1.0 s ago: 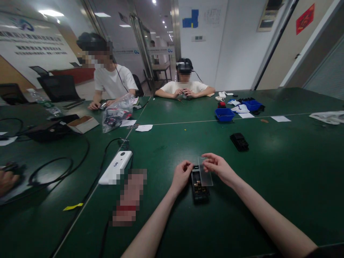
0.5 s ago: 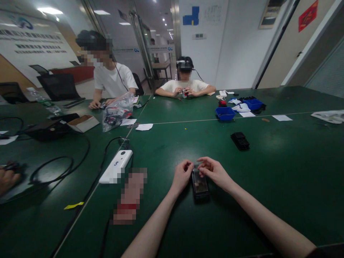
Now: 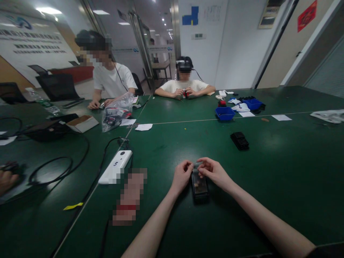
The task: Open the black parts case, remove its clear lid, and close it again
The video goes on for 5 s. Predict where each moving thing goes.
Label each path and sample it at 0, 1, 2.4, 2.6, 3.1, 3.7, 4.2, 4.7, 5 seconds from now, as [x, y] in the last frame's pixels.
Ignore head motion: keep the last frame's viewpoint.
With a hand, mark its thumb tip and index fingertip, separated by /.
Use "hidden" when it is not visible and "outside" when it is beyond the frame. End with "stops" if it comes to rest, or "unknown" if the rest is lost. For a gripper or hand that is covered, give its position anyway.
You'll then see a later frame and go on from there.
black parts case: [199, 183] [200, 184] [200, 183] [200, 183] [200, 179] [242, 157] [253, 161] [267, 165] [267, 165]
left hand: [194, 165]/[194, 169] [195, 165]/[194, 170] [193, 163]/[193, 169] [195, 165]/[194, 168] [195, 164]/[192, 164] [194, 162]/[193, 162] [195, 163]/[194, 165] stops
right hand: [198, 170]/[197, 163] [198, 170]/[196, 163] [201, 173]/[196, 166] [200, 172]/[196, 164] [199, 168]/[195, 163] [236, 160]/[230, 149] [255, 162]/[252, 151] [238, 141]/[245, 135] [240, 138]/[247, 132]

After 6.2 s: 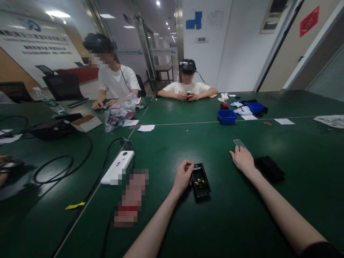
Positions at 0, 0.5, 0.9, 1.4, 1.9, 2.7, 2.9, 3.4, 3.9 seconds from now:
clear plastic lid: [239, 144] [211, 163] [213, 165] [216, 169] [202, 180] [202, 183] [202, 184] [201, 182] [201, 177]
right hand: [230, 151]/[235, 147] [210, 168]/[209, 166] [213, 167]/[209, 164] [211, 160]/[209, 156] [200, 170]/[201, 163] [201, 172]/[198, 165] [201, 172]/[197, 166] [201, 170]/[198, 163] [199, 176]/[199, 156]

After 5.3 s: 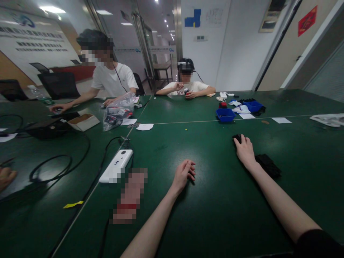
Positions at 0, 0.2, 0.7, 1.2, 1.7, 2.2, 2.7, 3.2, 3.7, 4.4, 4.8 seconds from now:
black parts case: [268, 166] [268, 166] [260, 161] [235, 158] [202, 178] [200, 182] stops
clear plastic lid: hidden hidden hidden hidden [260, 164] [260, 164] [234, 166] [208, 169] [202, 177] stops
right hand: [240, 146]/[234, 139] [237, 146]/[234, 141] [256, 161]/[261, 152] [233, 151]/[232, 144] [203, 166]/[197, 166] [217, 159]/[214, 158] [238, 158]/[240, 158] [210, 164]/[204, 157] [201, 174]/[202, 159] [200, 178]/[200, 163] [202, 177]/[198, 164]

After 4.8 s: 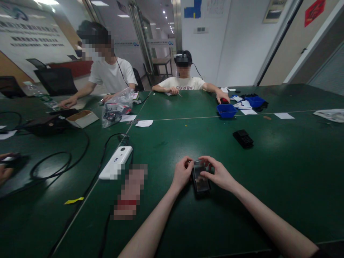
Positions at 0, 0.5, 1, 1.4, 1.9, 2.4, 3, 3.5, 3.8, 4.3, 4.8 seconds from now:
black parts case: [201, 179] [201, 179] [200, 176] [207, 170] hidden hidden [268, 161] stops
black parts case: [243, 139] [243, 139] [243, 139] [243, 139] [243, 139] [243, 139] [240, 136] [205, 156] [195, 171] [198, 176] [198, 176]
clear plastic lid: [202, 176] [202, 178] [200, 177] [207, 171] hidden hidden hidden hidden hidden hidden hidden
clear plastic lid: hidden hidden hidden hidden hidden hidden hidden [242, 140] [242, 140] [242, 140] [215, 148]
left hand: [195, 162]/[194, 165] [196, 162]/[195, 165] [195, 161]/[194, 162] [196, 161]/[194, 158] [195, 160]/[196, 162] [194, 159]/[196, 164] [194, 160]/[197, 164] [191, 158]/[193, 155] [187, 156]/[189, 158] [191, 159]/[190, 162] [191, 159]/[190, 162]
right hand: [202, 173]/[198, 161] [201, 174]/[198, 159] [200, 170]/[198, 159] [206, 163]/[203, 151] [252, 160]/[248, 147] [251, 154]/[252, 146] [240, 139]/[246, 128] [209, 154]/[205, 150] [200, 166]/[193, 165] [227, 147]/[232, 140] [212, 158]/[214, 155]

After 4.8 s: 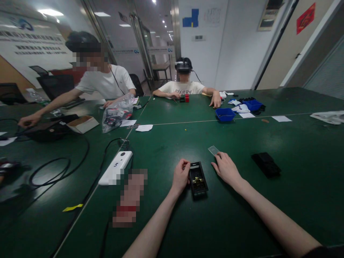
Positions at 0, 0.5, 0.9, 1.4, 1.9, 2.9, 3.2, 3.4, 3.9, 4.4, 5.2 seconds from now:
black parts case: [266, 164] [266, 164] [266, 164] [266, 164] [266, 164] [266, 164] [266, 164] [266, 164] [266, 164] [266, 164] [252, 154]
black parts case: [198, 180] [198, 180] [198, 182] [199, 182] [199, 182] [198, 179] [197, 175] [200, 171] [237, 141] [238, 139] [243, 142]
clear plastic lid: [214, 152] [207, 164] [209, 167] [199, 178] [200, 180] [198, 179] [198, 176] [201, 171] hidden hidden hidden
right hand: [212, 162]/[213, 158] [211, 169]/[206, 160] [208, 163]/[207, 153] [198, 175]/[197, 163] [200, 175]/[196, 164] [198, 172]/[195, 163] [198, 175]/[195, 159] [202, 169]/[200, 154] [239, 146]/[232, 136] [237, 146]/[233, 137] [249, 150]/[252, 142]

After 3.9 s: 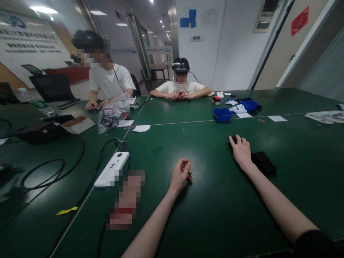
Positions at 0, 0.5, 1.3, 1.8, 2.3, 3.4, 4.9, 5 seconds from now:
black parts case: [264, 163] [264, 163] [248, 153] [199, 181] stops
clear plastic lid: hidden hidden hidden [261, 164] [261, 164] hidden [198, 182] [198, 183]
right hand: [236, 146]/[229, 136] [234, 145]/[230, 137] [246, 149]/[249, 142] [204, 166]/[198, 164] [202, 169]/[197, 167] [220, 165]/[214, 163] [198, 172]/[193, 165] [198, 172]/[193, 165]

